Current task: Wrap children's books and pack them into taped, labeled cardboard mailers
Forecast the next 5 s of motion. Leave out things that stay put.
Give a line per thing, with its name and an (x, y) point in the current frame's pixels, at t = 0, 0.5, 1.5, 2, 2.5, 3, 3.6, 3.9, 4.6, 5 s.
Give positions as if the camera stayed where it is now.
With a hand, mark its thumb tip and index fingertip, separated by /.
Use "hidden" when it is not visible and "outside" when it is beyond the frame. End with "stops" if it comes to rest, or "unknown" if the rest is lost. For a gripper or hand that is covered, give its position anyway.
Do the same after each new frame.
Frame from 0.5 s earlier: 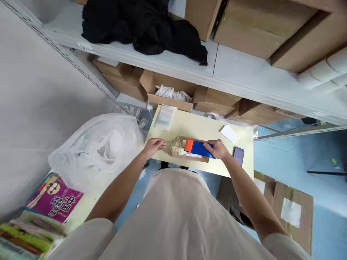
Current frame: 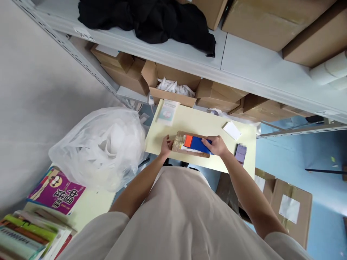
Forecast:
small cardboard box with white label: (191, 146) (194, 147) (194, 140) (197, 140) (193, 140) (195, 142) (192, 140) (190, 138) (198, 138) (198, 138)
blue and orange tape dispenser: (198, 144) (198, 144) (217, 150) (227, 156) (220, 150) (223, 145) stops
left hand: (174, 140)/(173, 137) (180, 157)/(185, 131) (206, 157)/(208, 134) (207, 156)/(213, 137) (206, 158)/(211, 146) (210, 160)/(218, 139) (185, 139)/(176, 121) (177, 140)/(172, 127) (188, 135)/(181, 126) (178, 144)/(180, 137)
right hand: (202, 140)/(206, 147) (203, 139)/(206, 146) (226, 146)/(230, 152) (236, 150)/(240, 158) (215, 143)/(216, 147) (231, 147)/(230, 151) (205, 154)/(218, 139) (199, 150)/(209, 136) (213, 141)/(214, 137) (213, 155)/(214, 149)

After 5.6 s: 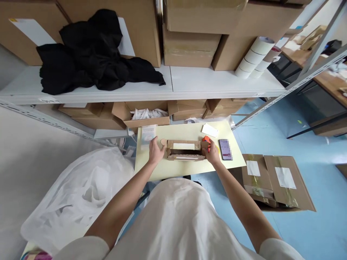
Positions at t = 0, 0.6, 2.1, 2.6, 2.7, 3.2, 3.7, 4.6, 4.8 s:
plastic-wrapped light blue book: (148, 134) (148, 134) (148, 134) (149, 135) (149, 136) (145, 136) (182, 144) (178, 147) (178, 147)
left hand: (166, 145)/(159, 137) (182, 153)/(176, 156) (156, 142)/(156, 140) (153, 142)/(144, 140) (153, 141)/(145, 140) (139, 139)/(135, 135) (177, 140)/(177, 136) (173, 149)/(166, 138) (169, 150)/(158, 139)
right hand: (204, 149)/(208, 140) (200, 156)/(201, 159) (196, 157)/(193, 135) (196, 157)/(193, 135) (195, 157)/(192, 135) (194, 159)/(193, 135) (194, 160)/(195, 137) (194, 160)/(194, 134) (194, 158)/(196, 133)

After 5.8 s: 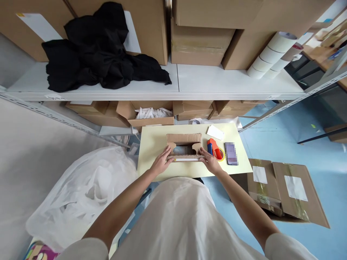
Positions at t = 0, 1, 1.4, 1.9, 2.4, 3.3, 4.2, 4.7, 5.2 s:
small cardboard box with white label: (184, 149) (184, 153) (185, 152) (185, 153) (186, 153) (186, 155) stops
blue and orange tape dispenser: (215, 149) (215, 149) (215, 149) (215, 149) (209, 148) (196, 145) (198, 148) stops
left hand: (173, 158)/(172, 148) (170, 155)/(161, 143) (175, 156)/(170, 143) (182, 162)/(176, 147) (182, 163)/(177, 149) (177, 152)/(172, 144) (161, 150)/(160, 153) (166, 152)/(167, 152) (170, 152)/(163, 144)
right hand: (199, 158)/(198, 151) (196, 151)/(194, 150) (195, 154)/(194, 149) (199, 152)/(199, 148) unknown

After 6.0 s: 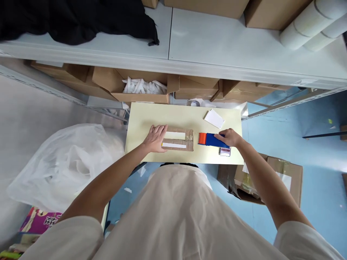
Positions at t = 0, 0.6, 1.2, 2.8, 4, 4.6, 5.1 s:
small cardboard box with white label: (175, 139) (175, 138) (174, 139) (174, 138) (174, 131) (169, 130) (165, 132)
blue and orange tape dispenser: (213, 140) (205, 140) (202, 141) (208, 140) stops
left hand: (168, 150)/(169, 127) (199, 151)/(197, 130) (192, 153)/(197, 144) (162, 149)/(157, 130) (162, 135)/(157, 124) (165, 139)/(165, 129) (167, 135)/(167, 126)
right hand: (212, 134)/(220, 141) (208, 135)/(213, 142) (201, 136)/(206, 138) (186, 151)/(193, 136) (188, 137)/(196, 131) (200, 144)/(206, 143) (205, 144)/(205, 145)

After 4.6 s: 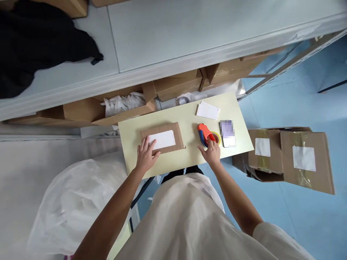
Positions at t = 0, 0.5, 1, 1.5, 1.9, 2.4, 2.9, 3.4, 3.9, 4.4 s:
small cardboard box with white label: (162, 139) (157, 144) (159, 144) (159, 144) (159, 144) (159, 143) (162, 140) (166, 137) (168, 136) (169, 137)
blue and orange tape dispenser: (208, 136) (208, 135) (205, 140) (205, 135) (203, 153) (192, 164) (188, 163) (188, 138) (189, 130) (196, 147)
left hand: (159, 152)/(156, 141) (159, 148)/(156, 138) (202, 127)/(198, 124) (197, 125)/(193, 126) (186, 128)/(182, 128) (175, 134)/(173, 133) unknown
right hand: (198, 145)/(204, 141) (204, 143)/(205, 143) (212, 146)/(208, 148) (210, 137)/(207, 145) (205, 150)/(200, 157) (193, 161)/(189, 168) (190, 160)/(185, 164) (194, 130)/(186, 134) (194, 126)/(190, 125) (201, 153)/(195, 139)

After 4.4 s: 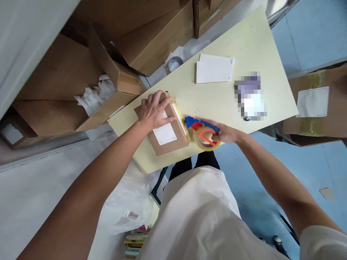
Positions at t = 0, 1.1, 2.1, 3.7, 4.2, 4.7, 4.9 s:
small cardboard box with white label: (164, 126) (152, 125) (158, 123) (151, 136) (153, 138) stops
blue and orange tape dispenser: (203, 132) hidden (181, 104) hidden (196, 122) (158, 115) hidden
left hand: (174, 119)/(172, 100) (173, 128)/(161, 101) (168, 126)/(152, 92) (178, 138)/(163, 110) (179, 140)/(164, 112) (153, 149)/(137, 136) (154, 148)/(139, 136)

